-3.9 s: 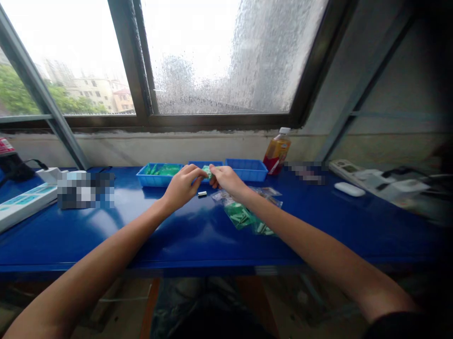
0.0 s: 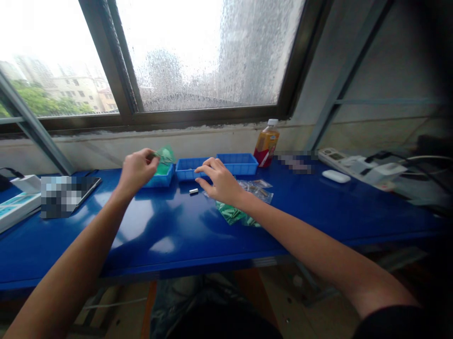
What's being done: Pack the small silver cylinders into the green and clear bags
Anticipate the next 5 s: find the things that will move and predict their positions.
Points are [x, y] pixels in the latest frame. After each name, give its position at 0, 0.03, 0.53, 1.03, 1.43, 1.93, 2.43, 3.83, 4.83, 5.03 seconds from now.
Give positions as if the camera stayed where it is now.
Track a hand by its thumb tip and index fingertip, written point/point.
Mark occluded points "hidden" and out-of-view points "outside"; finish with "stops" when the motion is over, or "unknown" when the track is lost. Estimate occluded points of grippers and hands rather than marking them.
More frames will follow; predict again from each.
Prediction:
green bag of cylinders: [164, 156] [154, 152] [131, 159] hidden hidden hidden hidden hidden hidden hidden
clear bag of cylinders: hidden hidden hidden [210, 192] [212, 191] [203, 177] [197, 176] hidden hidden hidden
clear bag of cylinders: hidden hidden hidden hidden hidden hidden [203, 196] [205, 195] [197, 178] [197, 178]
left hand: [160, 159]/[159, 159] [150, 155]/[149, 154] [129, 164]/[122, 162] [138, 168]/[132, 175] [152, 162]/[150, 156] [198, 179]/[195, 169] [196, 174]/[195, 177] [200, 196]/[197, 192] [193, 178]/[194, 178] [194, 179]/[195, 179]
right hand: [198, 179]/[195, 173] [198, 178]/[196, 173] [198, 180]/[198, 177] [208, 186]/[205, 182] [219, 195]/[214, 186] [206, 173]/[206, 179] [199, 175]/[201, 179] [238, 155]/[236, 149] [203, 180]/[200, 176] [203, 180]/[202, 177]

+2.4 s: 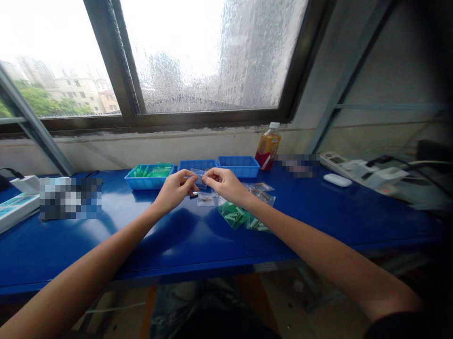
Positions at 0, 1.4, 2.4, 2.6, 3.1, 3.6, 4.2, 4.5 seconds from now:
clear bag of cylinders: [206, 199] [207, 197] [199, 180] [200, 180] [201, 183] [202, 184] [200, 179] [198, 178]
left hand: [199, 177]/[197, 180] [202, 199]/[199, 194] [196, 181]/[197, 181] [196, 181]/[197, 182] [198, 182]/[201, 181] [195, 182]/[201, 188] [197, 173]/[200, 179] [194, 177]/[193, 171]
right hand: [202, 178]/[203, 181] [240, 158]/[238, 152] [206, 183]/[203, 179] [206, 182]/[205, 179] [205, 186]/[204, 185] [199, 195]/[195, 184] [208, 179]/[205, 182] [209, 186]/[201, 178]

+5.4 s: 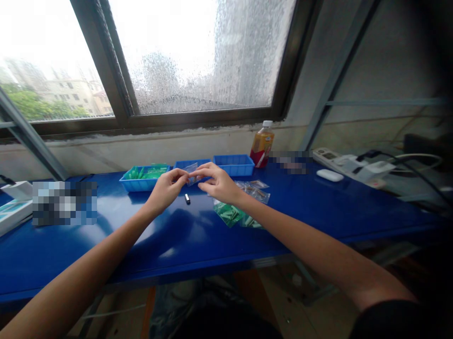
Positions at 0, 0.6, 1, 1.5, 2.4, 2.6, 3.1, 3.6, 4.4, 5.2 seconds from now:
green bag of cylinders: [227, 214] [227, 214] [227, 214] [227, 214] [217, 212] [208, 206] [184, 175] [196, 171] [191, 174] [146, 173]
small silver cylinder: [188, 199] [188, 198] [192, 186] [195, 180] [216, 162] hidden hidden hidden hidden hidden
left hand: [189, 176]/[191, 180] [186, 200]/[190, 198] [191, 181]/[188, 176] [194, 179]/[194, 179] [212, 208]/[208, 202] [205, 202]/[205, 200] [183, 176]/[183, 174] [193, 179]/[196, 182] [183, 167]/[194, 178] [148, 173]/[149, 170]
right hand: [199, 183]/[191, 176] [232, 158]/[233, 155] [195, 193]/[190, 186] [196, 180]/[196, 182] [211, 161]/[214, 164] [206, 168]/[210, 175] [205, 162]/[206, 180] [204, 173]/[201, 173] [203, 173]/[196, 174] [206, 172]/[203, 169]

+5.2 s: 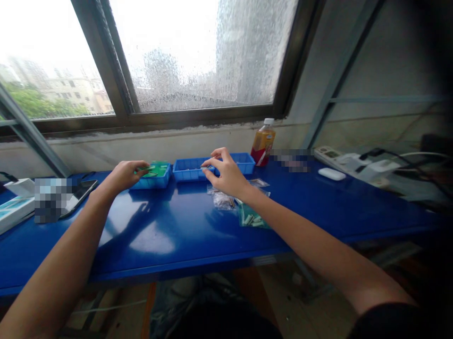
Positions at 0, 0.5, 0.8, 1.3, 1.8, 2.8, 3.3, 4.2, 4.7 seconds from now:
small green bag of cylinders: [222, 183] [222, 183] [222, 183] [222, 183] [222, 183] [222, 183] [218, 183] [213, 176] [189, 172]
left hand: [149, 171]/[150, 168] [143, 169]/[145, 165] [139, 172]/[147, 168] [129, 166]/[140, 166] [149, 173]/[154, 169] [164, 172]/[160, 179] [162, 172]/[160, 178] [202, 190]/[203, 193] [185, 175]/[184, 176]
right hand: [206, 170]/[203, 167] [207, 173]/[206, 169] [205, 177]/[204, 172] [207, 176]/[207, 170] [208, 176]/[207, 170] [208, 186]/[205, 178] [212, 189]/[210, 180] [217, 176]/[214, 177] [196, 182]/[189, 178]

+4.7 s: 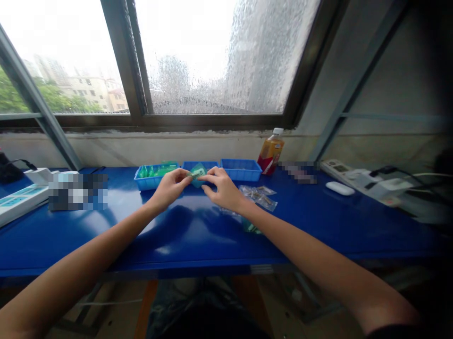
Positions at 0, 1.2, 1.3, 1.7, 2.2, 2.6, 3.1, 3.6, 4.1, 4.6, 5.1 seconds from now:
small green bag of cylinders: [198, 174] [205, 175] [199, 176] [199, 174] [201, 181] [168, 168] [167, 170] hidden hidden hidden hidden
clear bag of cylinders: hidden hidden hidden hidden hidden hidden hidden [228, 207] [228, 207] [226, 205] [210, 192]
left hand: [193, 177]/[192, 178] [204, 187]/[206, 181] [195, 171]/[202, 184] [193, 178]/[195, 176] [197, 181]/[196, 169] [165, 166]/[166, 164] [165, 172]/[166, 173] [168, 171]/[167, 176] [174, 175]/[173, 178] [187, 182]/[187, 171] [201, 185]/[203, 183]
right hand: [203, 185]/[196, 180] [206, 178]/[202, 181] [206, 180]/[199, 177] [204, 176]/[201, 180] [202, 181]/[197, 179] [205, 179]/[203, 173] [202, 186]/[201, 179] [208, 182]/[207, 177] [213, 190]/[211, 184] [219, 202]/[220, 198] [207, 180]/[210, 185]

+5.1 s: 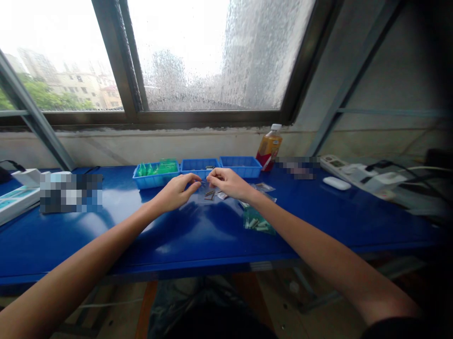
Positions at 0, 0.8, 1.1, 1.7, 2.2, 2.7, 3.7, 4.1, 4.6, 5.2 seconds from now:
clear bag of cylinders: [210, 190] [204, 182] [202, 177] [200, 176] [210, 172] [201, 187] [204, 177] [244, 161] hidden hidden
clear bag of cylinders: hidden [206, 199] [206, 199] [206, 199] [206, 199] [206, 199] [206, 199] [206, 198] [200, 179] [199, 177]
left hand: [201, 183]/[203, 181] [196, 180]/[200, 179] [200, 181]/[201, 175] [193, 175]/[194, 175] [198, 178]/[199, 177] [200, 189]/[200, 187] [200, 180]/[198, 184] [202, 198]/[199, 192] [192, 181]/[193, 181] [196, 173]/[200, 183]
right hand: [207, 178]/[210, 183] [203, 180]/[202, 180] [206, 181]/[202, 181] [207, 173]/[202, 183] [206, 176]/[207, 176] [205, 191]/[201, 191] [205, 180]/[206, 177] [241, 155]/[242, 153] [204, 167]/[206, 187] [207, 179]/[200, 179]

